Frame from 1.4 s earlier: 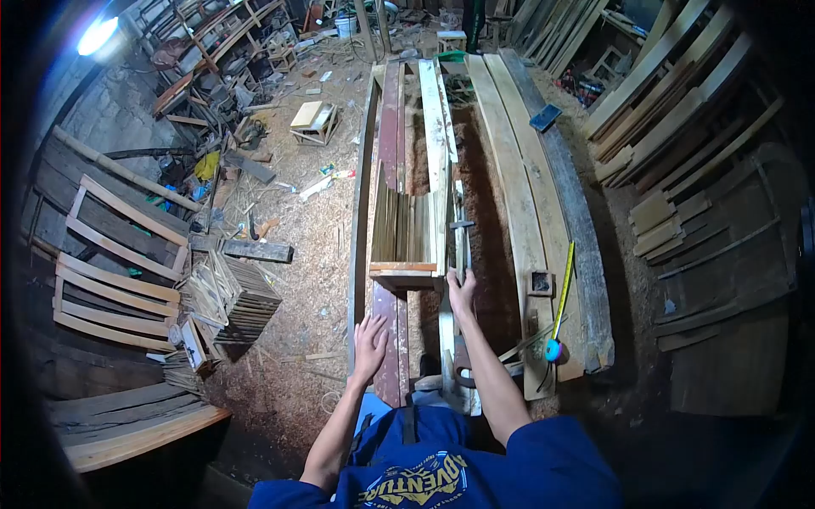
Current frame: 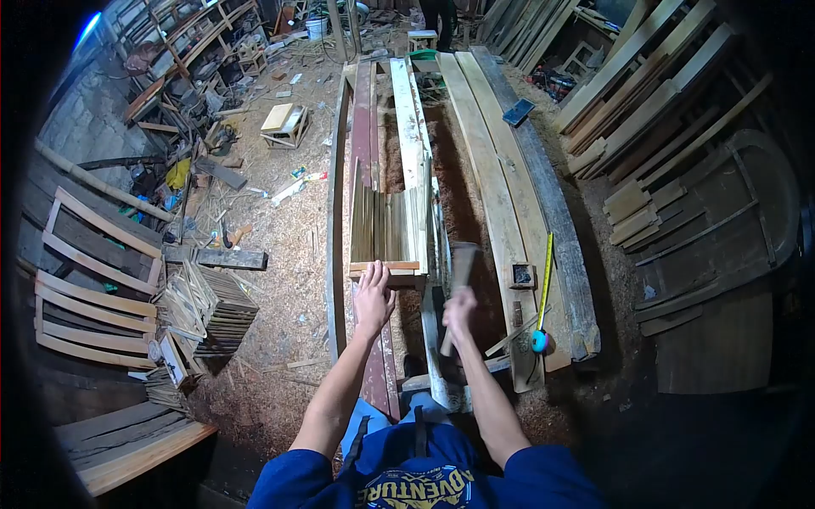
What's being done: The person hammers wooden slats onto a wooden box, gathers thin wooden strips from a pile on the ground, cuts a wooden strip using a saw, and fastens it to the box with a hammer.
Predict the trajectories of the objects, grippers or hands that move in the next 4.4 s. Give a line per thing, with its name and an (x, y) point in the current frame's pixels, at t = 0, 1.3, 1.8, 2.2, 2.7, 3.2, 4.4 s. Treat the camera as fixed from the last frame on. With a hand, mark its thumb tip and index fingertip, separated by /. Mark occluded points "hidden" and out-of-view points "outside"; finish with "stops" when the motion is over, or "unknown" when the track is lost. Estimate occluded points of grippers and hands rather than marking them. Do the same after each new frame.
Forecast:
claw hammer with wooden handle: (458, 288) (444, 309) (453, 304) (445, 312) (436, 345) (466, 418) (554, 285)
left hand: (388, 291)/(384, 267) (385, 290)/(385, 266) (388, 292)/(383, 265) (389, 294)/(383, 266) (372, 390)/(371, 373) (367, 442)/(367, 428) (525, 296)/(525, 279)
right hand: (458, 285)/(452, 292) (445, 313)/(441, 320) (452, 309)/(446, 315) (445, 316)/(441, 318) (426, 364)/(430, 353) (460, 441)/(479, 424) (553, 302)/(562, 290)

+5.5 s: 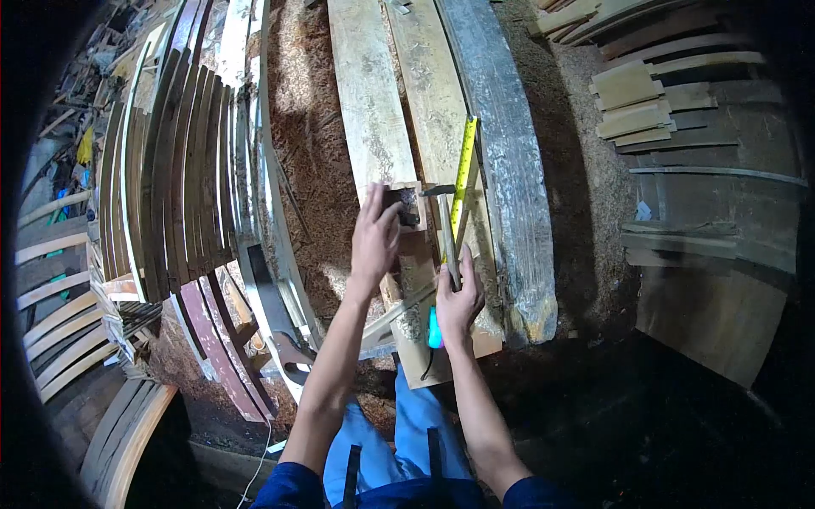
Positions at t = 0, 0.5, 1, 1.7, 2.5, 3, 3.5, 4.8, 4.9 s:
claw hammer with wooden handle: (447, 232) (438, 210) (424, 214) (166, 472) (143, 452) (112, 355) (122, 356) (140, 349) (137, 351)
left hand: (398, 221)/(400, 207) (391, 213)/(393, 205) (364, 257)/(361, 246) (180, 485)/(177, 476) (151, 464)/(149, 453) (112, 385)/(108, 369) (114, 355)/(113, 345) (129, 291)/(132, 278) (134, 289)/(136, 276)
right hand: (446, 266)/(467, 243) (440, 246)/(451, 228) (426, 267)/(442, 249) (194, 493)/(183, 479) (174, 478)/(167, 465) (137, 393)/(132, 380) (147, 396)/(143, 386) (161, 394)/(161, 384) (157, 394)/(155, 378)

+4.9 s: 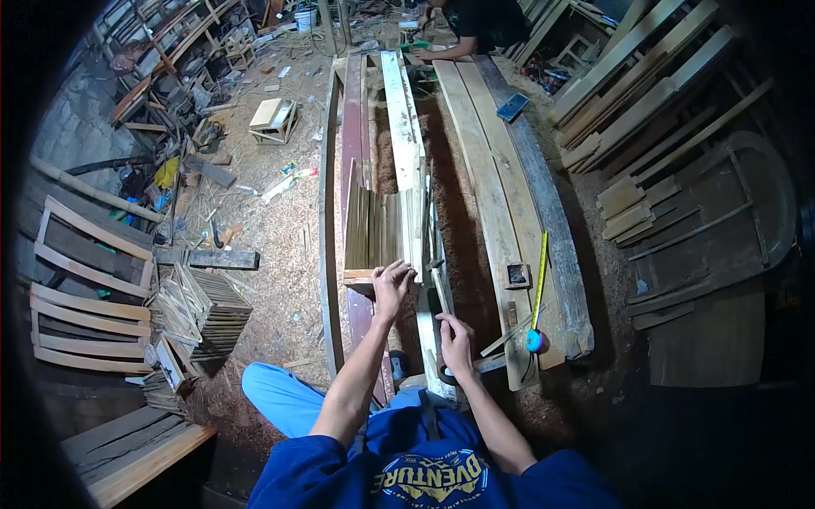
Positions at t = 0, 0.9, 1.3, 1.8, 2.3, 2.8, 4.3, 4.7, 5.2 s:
left hand: (412, 273)/(409, 268) (410, 287)/(411, 269) (408, 282)/(410, 272) (411, 281)/(410, 265) (412, 276)/(410, 269) (381, 283)/(373, 262) (382, 305)/(380, 275) stops
right hand: (444, 321)/(439, 315) (436, 324)/(440, 301) (441, 323)/(444, 301) (442, 326)/(445, 303) (440, 320)/(443, 299) (438, 318)/(438, 297) (443, 329)/(447, 306) (442, 326)/(443, 303) (447, 325)/(451, 303)

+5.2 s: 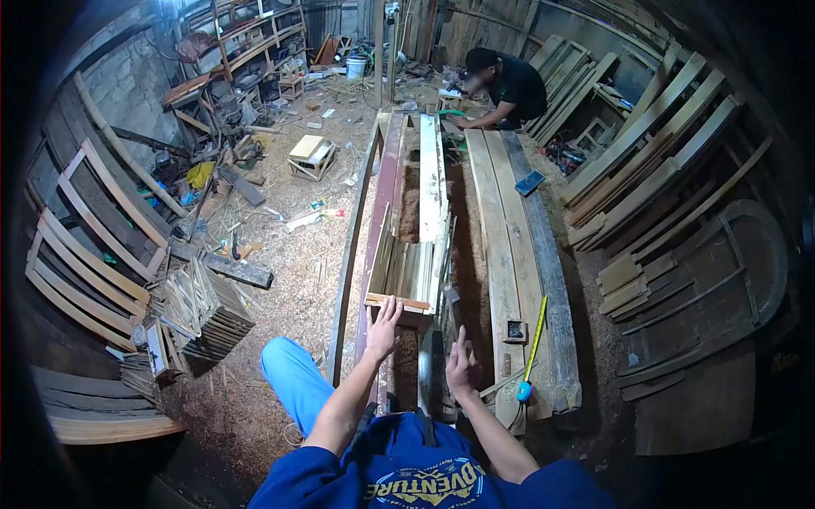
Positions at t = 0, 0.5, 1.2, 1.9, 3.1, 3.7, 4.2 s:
claw hammer with wooden handle: (457, 318) (446, 322) (436, 302) (440, 307) (446, 321) (443, 326) (461, 313)
right hand: (454, 347)/(461, 326) (449, 345)/(453, 325) (452, 329)/(449, 311) (449, 341)/(453, 320) (453, 346)/(455, 328) (449, 354)/(452, 335) (460, 339)/(471, 321)

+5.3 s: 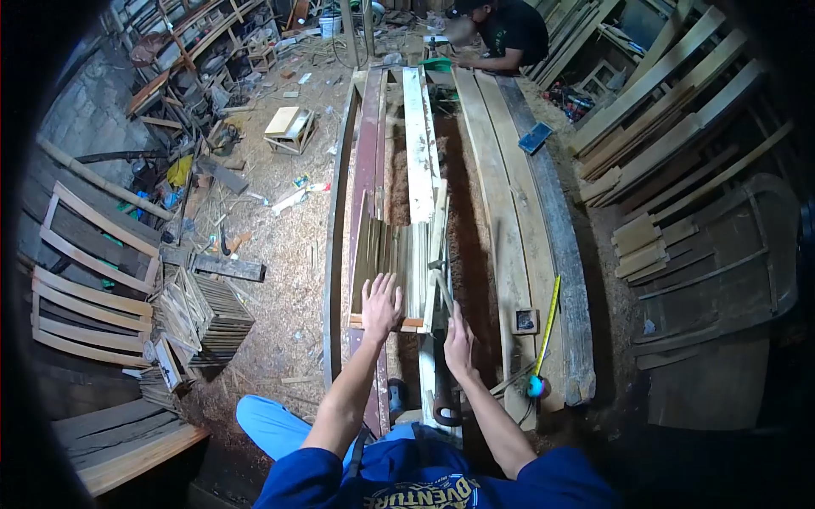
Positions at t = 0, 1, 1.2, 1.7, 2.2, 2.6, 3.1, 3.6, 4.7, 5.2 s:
claw hammer with wooden handle: (444, 291) (430, 238) (420, 239) (417, 241) (448, 260) (447, 250) (443, 251) (433, 255) (363, 408) (346, 393)
left hand: (398, 290)/(392, 274) (400, 290)/(395, 281) (402, 290)/(395, 282) (403, 290)/(397, 283) (400, 291)/(395, 287) (399, 290)/(394, 287) (402, 291)/(396, 286) (402, 291)/(396, 288) (320, 430)/(321, 421) (287, 432)/(286, 424)
right hand: (451, 321)/(456, 301) (425, 265)/(439, 260) (420, 265)/(434, 257) (423, 266)/(432, 255) (430, 286)/(449, 283) (421, 274)/(448, 270) (423, 277)/(438, 274) (430, 276)/(432, 276) (374, 418)/(384, 412) (361, 416)/(374, 400)

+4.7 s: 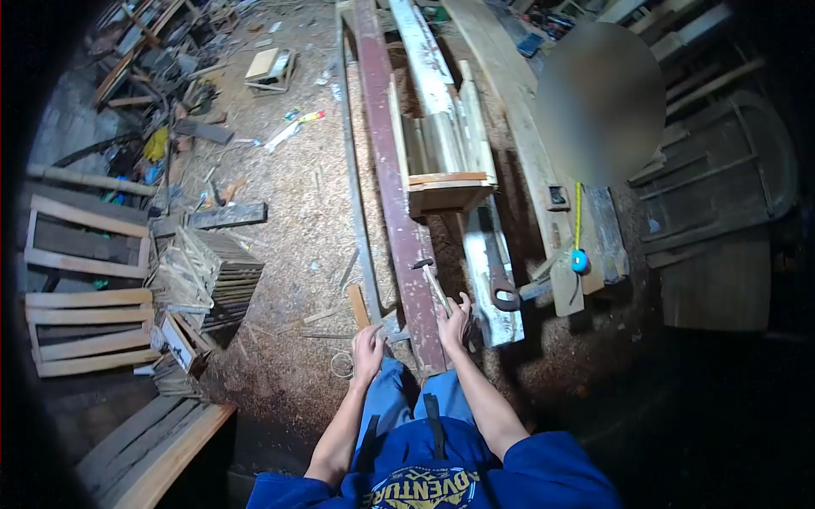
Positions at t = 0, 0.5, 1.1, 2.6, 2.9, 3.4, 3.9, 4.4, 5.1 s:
claw hammer with wooden handle: (434, 286) (406, 279) (329, 362) hidden hidden hidden hidden hidden hidden
left hand: (380, 337)/(379, 326) (339, 353)/(337, 343) (272, 422)/(267, 411) (147, 397)/(146, 394) (144, 414)/(142, 413) (138, 438)/(136, 436) (139, 423)/(137, 422) (165, 389)/(162, 392) (180, 382)/(177, 395)
right hand: (439, 307)/(447, 297) (420, 313)/(431, 290) (273, 394)/(262, 376) (138, 346)/(138, 341) (137, 380)/(135, 379) (129, 414)/(124, 404) (131, 400)/(123, 389) (163, 386)/(157, 377) (182, 379)/(174, 367)

